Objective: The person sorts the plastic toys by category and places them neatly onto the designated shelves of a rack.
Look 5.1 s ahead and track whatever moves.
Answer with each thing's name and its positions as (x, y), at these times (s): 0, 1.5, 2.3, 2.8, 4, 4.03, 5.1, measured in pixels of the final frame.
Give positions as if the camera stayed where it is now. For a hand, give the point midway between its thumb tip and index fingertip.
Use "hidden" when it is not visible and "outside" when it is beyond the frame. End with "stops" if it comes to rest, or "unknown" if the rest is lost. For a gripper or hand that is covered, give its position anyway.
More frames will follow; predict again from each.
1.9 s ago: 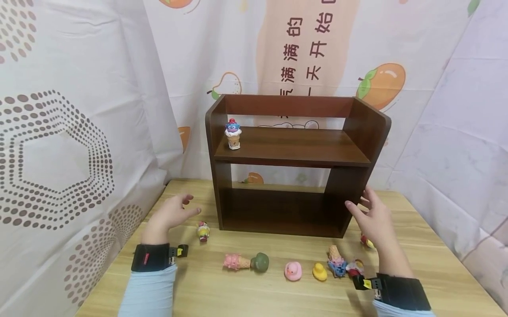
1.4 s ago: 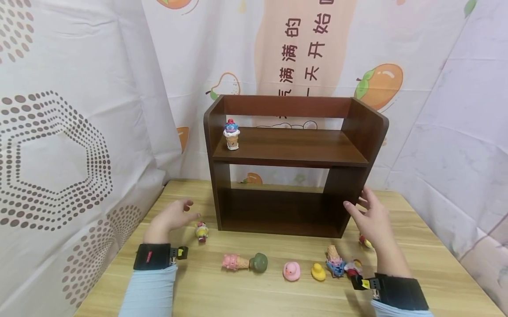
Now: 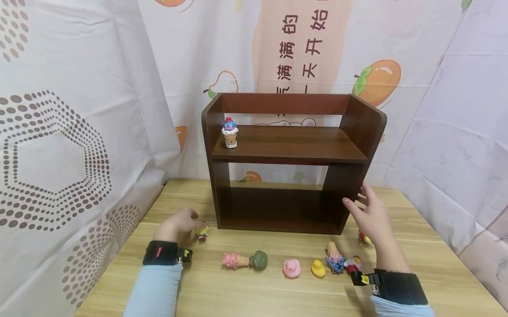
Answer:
pink bear figurine with yellow base: (202, 232) (200, 231) (198, 218) (197, 203) (198, 186) (198, 186) (215, 189)
left hand: (204, 224) (207, 230) (205, 220) (203, 202) (203, 187) (203, 187) (221, 190)

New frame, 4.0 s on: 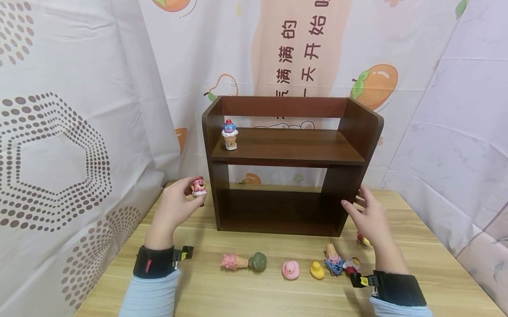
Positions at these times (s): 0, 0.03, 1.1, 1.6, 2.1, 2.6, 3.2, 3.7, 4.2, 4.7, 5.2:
pink bear figurine with yellow base: (198, 188) (198, 188) (215, 189) (221, 186) (227, 182) (233, 169) (240, 154) (246, 145) (252, 135) (254, 129) (256, 128)
left hand: (203, 188) (203, 188) (220, 191) (225, 187) (231, 183) (238, 169) (244, 154) (252, 145) (259, 133) (261, 126) (262, 129)

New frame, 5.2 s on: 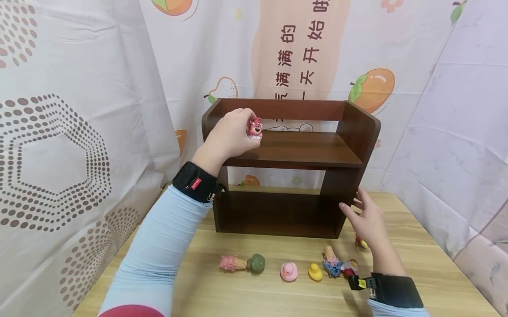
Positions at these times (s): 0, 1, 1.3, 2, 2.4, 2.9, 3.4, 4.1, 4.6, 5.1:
left hand: (261, 131) (256, 132) (256, 133) (258, 132) (257, 132) (256, 131) (256, 131) (257, 121) (251, 120) (248, 134)

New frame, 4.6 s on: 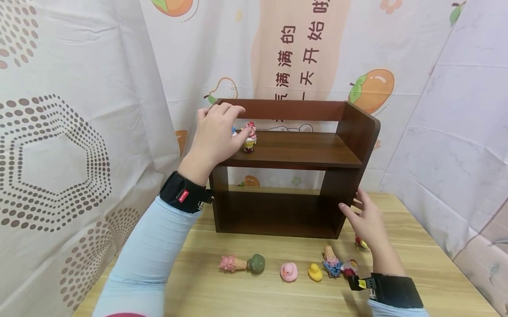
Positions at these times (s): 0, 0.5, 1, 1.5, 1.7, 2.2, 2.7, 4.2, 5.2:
left hand: (251, 120) (249, 135) (243, 150) (245, 183) (244, 194) (245, 218) (242, 234) (231, 262) (230, 269)

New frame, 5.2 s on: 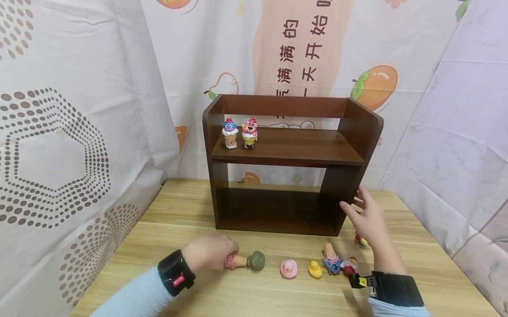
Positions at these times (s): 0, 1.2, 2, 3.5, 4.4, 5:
pink ice cream cone toy: (234, 261) (239, 255) (235, 252) (236, 249) (245, 233) (255, 215)
left hand: (230, 266) (235, 257) (237, 253) (239, 253) (249, 235) (260, 217)

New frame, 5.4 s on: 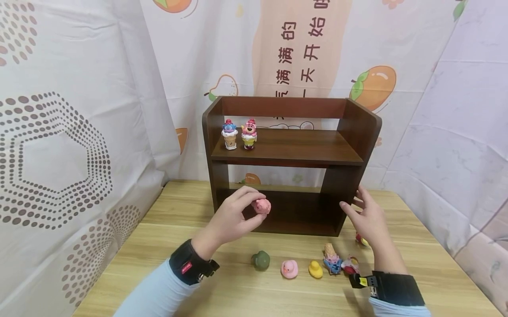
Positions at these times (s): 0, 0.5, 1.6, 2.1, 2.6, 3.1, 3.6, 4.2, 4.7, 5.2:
pink ice cream cone toy: (262, 207) (265, 197) (274, 168) (277, 156) (278, 146) (279, 134) (275, 132) stops
left hand: (270, 209) (274, 199) (282, 169) (285, 157) (288, 145) (288, 134) (283, 131) (278, 131) stops

